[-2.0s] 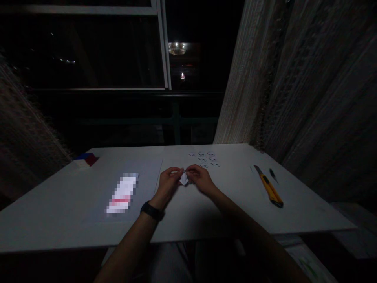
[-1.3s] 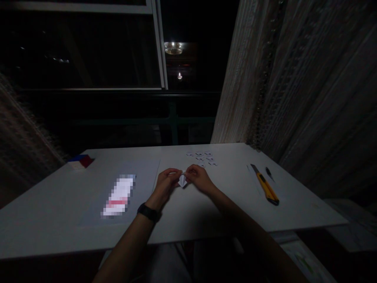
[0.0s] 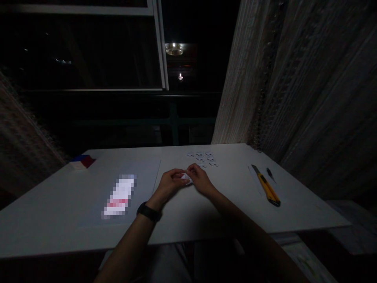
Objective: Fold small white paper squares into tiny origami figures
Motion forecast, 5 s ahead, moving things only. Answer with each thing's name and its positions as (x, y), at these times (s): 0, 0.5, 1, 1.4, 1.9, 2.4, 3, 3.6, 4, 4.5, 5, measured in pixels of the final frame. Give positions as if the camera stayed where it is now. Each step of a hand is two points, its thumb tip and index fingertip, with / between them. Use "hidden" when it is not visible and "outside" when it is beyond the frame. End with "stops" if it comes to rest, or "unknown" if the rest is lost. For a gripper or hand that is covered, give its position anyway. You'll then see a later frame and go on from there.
left hand: (189, 182)/(186, 173) (182, 173)/(180, 168) (183, 173)/(180, 172) (182, 172)/(181, 170) (182, 175)/(183, 170) (183, 176)/(182, 173) (185, 177)/(182, 177) (184, 176)/(182, 176) stops
right hand: (187, 171)/(188, 172) (186, 174)/(184, 172) (183, 179)/(184, 175) (183, 179)/(183, 178) (186, 178)/(182, 176) (185, 181)/(183, 179) (186, 181)/(185, 180) (185, 178)/(183, 178) (187, 174)/(185, 172) stops

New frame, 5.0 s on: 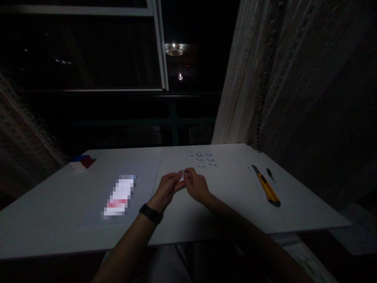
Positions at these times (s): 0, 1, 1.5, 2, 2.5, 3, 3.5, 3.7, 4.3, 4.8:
left hand: (183, 174)/(182, 176) (186, 175)/(181, 178) (188, 179)/(185, 179) (189, 181)/(183, 179) (188, 180)/(186, 181) (189, 181)/(185, 184) (191, 187)/(185, 185) (191, 187)/(184, 184) (187, 182)/(183, 181) (186, 180)/(182, 176)
right hand: (185, 176)/(184, 173) (185, 178)/(184, 175) (188, 177)/(188, 169) (188, 179)/(188, 172) (189, 183)/(189, 172) (190, 183)/(188, 175) (190, 185)/(186, 176) (189, 185)/(187, 177) (188, 183)/(188, 175) (185, 177)/(188, 176)

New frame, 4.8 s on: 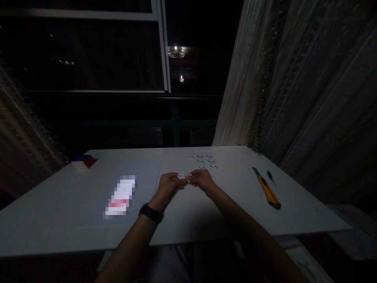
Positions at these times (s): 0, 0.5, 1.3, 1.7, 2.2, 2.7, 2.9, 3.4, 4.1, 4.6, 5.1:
right hand: (186, 178)/(189, 177) (187, 175)/(190, 176) (186, 181)/(184, 171) (187, 181)/(184, 174) (186, 176)/(188, 179) (186, 176)/(187, 174) (186, 176)/(186, 173) (186, 175)/(183, 175) (186, 175)/(182, 176) (189, 173)/(184, 177) (188, 174)/(187, 176)

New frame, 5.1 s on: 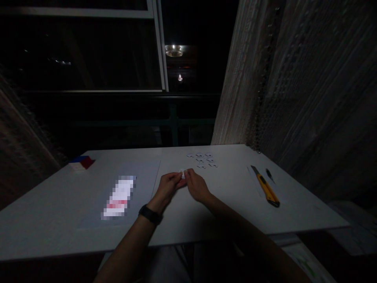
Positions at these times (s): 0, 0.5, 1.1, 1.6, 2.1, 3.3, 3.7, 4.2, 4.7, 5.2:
left hand: (184, 175)/(183, 176) (183, 176)/(183, 176) (184, 176)/(184, 177) (184, 175)/(184, 177) (184, 175)/(184, 176) (184, 175)/(184, 178) (184, 175)/(185, 177) (184, 174)/(183, 167) (184, 175)/(185, 170) (186, 176)/(185, 170)
right hand: (186, 174)/(185, 176) (186, 174)/(184, 177) (187, 173)/(183, 178) (186, 173)/(182, 175) (187, 172)/(184, 168) (186, 176)/(184, 170) stops

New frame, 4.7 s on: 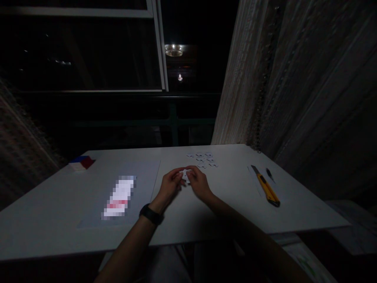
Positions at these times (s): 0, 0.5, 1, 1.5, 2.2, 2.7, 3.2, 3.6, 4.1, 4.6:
left hand: (184, 175)/(185, 169) (186, 176)/(185, 170) (187, 176)/(186, 170) (187, 177)/(184, 168) (187, 176)/(185, 169) (185, 175)/(184, 169) (185, 175)/(184, 169) (185, 175)/(184, 169) (188, 176)/(185, 171) (187, 177)/(184, 177)

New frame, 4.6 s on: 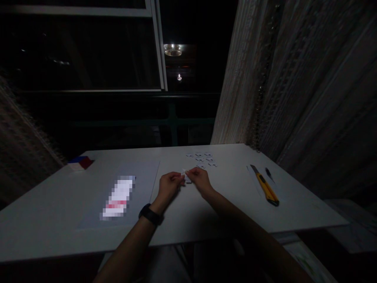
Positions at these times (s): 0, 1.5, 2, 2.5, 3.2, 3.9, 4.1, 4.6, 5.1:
small folded white paper: (186, 177) (183, 174) (182, 178) (179, 172) (177, 174) (177, 175) (176, 174) (177, 174) (178, 176)
left hand: (186, 176)/(183, 177) (188, 184)/(183, 173) (182, 174)/(181, 178) (178, 172)/(177, 168) (179, 173)/(176, 173) (180, 173)/(176, 172) (180, 173)/(173, 170) (181, 173)/(176, 170) (183, 174)/(180, 172)
right hand: (186, 173)/(189, 175) (183, 177)/(186, 177) (187, 179)/(179, 180) (183, 178)/(180, 176) (183, 179)/(179, 178) (185, 177)/(180, 176) (184, 178)/(180, 177) (185, 174)/(182, 173) (184, 176)/(180, 176)

